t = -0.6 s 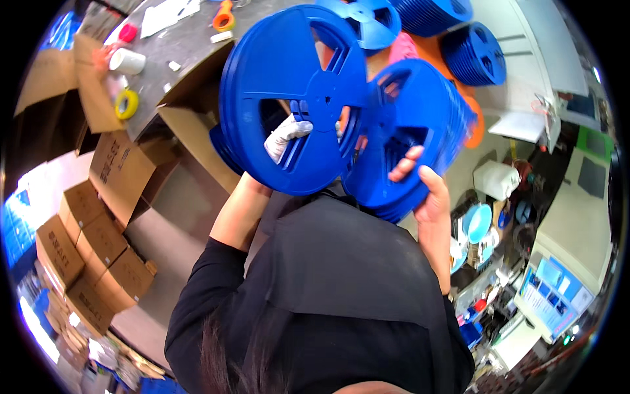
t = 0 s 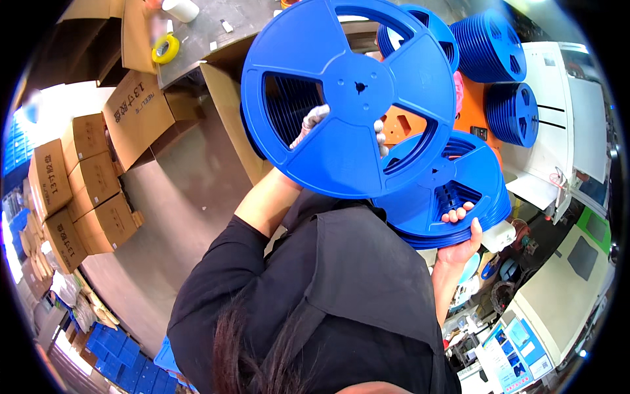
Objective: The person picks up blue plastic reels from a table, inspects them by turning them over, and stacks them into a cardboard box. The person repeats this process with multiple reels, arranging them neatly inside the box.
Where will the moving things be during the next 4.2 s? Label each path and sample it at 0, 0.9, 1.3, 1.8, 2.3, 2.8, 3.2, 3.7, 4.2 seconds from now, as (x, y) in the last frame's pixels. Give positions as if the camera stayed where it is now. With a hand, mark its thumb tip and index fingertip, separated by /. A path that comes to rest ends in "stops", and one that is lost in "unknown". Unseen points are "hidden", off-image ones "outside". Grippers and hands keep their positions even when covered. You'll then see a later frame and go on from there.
small bunch of blue plastic reels: (352, 95) (278, 83) (263, 82) (298, 89) (362, 120) (337, 102) (337, 100) (312, 87) hidden
thick stack of blue plastic reels: (440, 187) (453, 181) (474, 169) (461, 152) (441, 150) (434, 182) (432, 181) (428, 180) (416, 167)
left hand: (324, 106)/(377, 109) (258, 105)/(313, 95) (247, 114)/(295, 85) (329, 115)/(346, 107) (388, 149)/(398, 143) (314, 122)/(356, 110) (312, 118)/(359, 106) (284, 103)/(337, 91) unknown
right hand: (477, 220)/(469, 202) (494, 263)/(489, 241) (513, 265)/(510, 243) (499, 218)/(490, 188) (391, 189)/(393, 165) (471, 197)/(464, 187) (471, 203)/(463, 191) (472, 197)/(463, 184) (456, 192)/(448, 180)

